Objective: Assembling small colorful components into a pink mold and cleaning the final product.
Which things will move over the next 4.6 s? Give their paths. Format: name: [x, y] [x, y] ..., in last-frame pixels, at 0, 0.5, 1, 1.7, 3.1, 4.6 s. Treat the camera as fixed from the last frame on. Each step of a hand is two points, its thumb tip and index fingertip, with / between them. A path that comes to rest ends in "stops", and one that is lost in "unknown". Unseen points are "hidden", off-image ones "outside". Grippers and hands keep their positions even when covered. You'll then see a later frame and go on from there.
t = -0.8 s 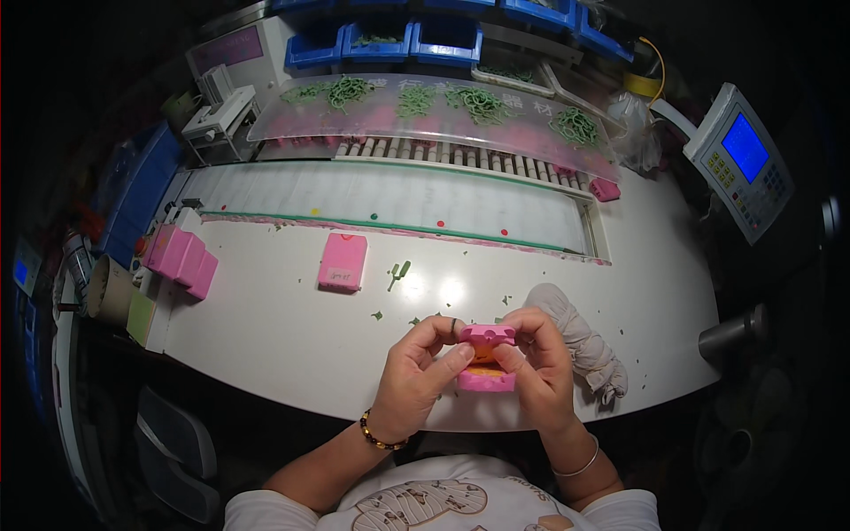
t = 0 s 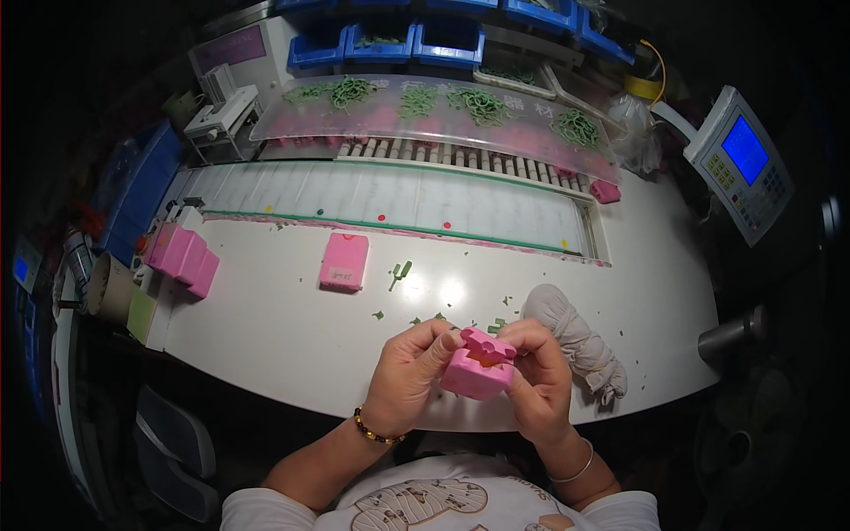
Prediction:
left hand: [450, 332]/[463, 342] [470, 359]/[471, 333] [461, 352]/[472, 340] [462, 349]/[468, 337] [452, 365]/[454, 339] [454, 365]/[455, 345]
right hand: [495, 369]/[500, 345] [502, 357]/[510, 334] [495, 360]/[502, 341] [489, 372]/[502, 348] [477, 378]/[481, 359] [488, 364]/[481, 348]

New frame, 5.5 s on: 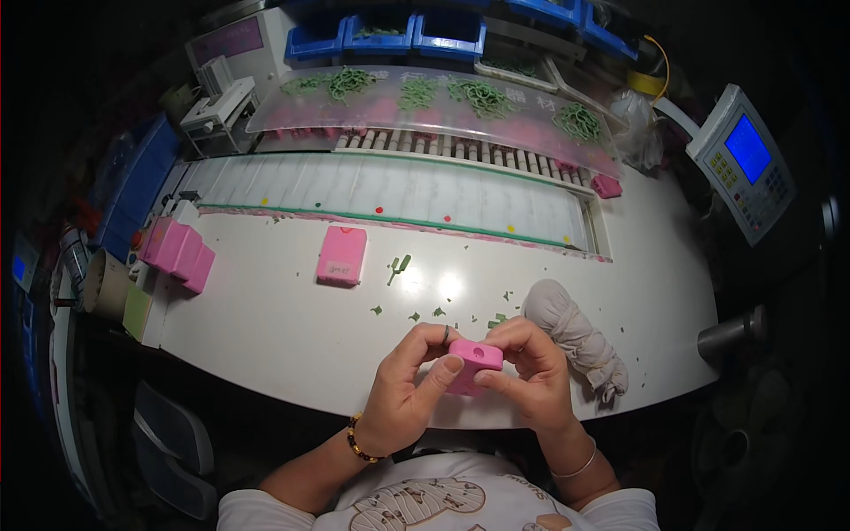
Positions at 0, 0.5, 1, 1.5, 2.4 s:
pink hinged plastic case: [473, 364] [488, 335] [484, 342] [478, 312] [341, 190]
left hand: [458, 362]/[458, 342] [430, 341]/[441, 304] [461, 366]/[461, 336] [395, 299]/[414, 310] [347, 210]/[329, 195]
right hand: [476, 379]/[485, 350] [494, 349]/[505, 325] [497, 355]/[504, 326] [507, 315]/[509, 298] [488, 341]/[490, 310]

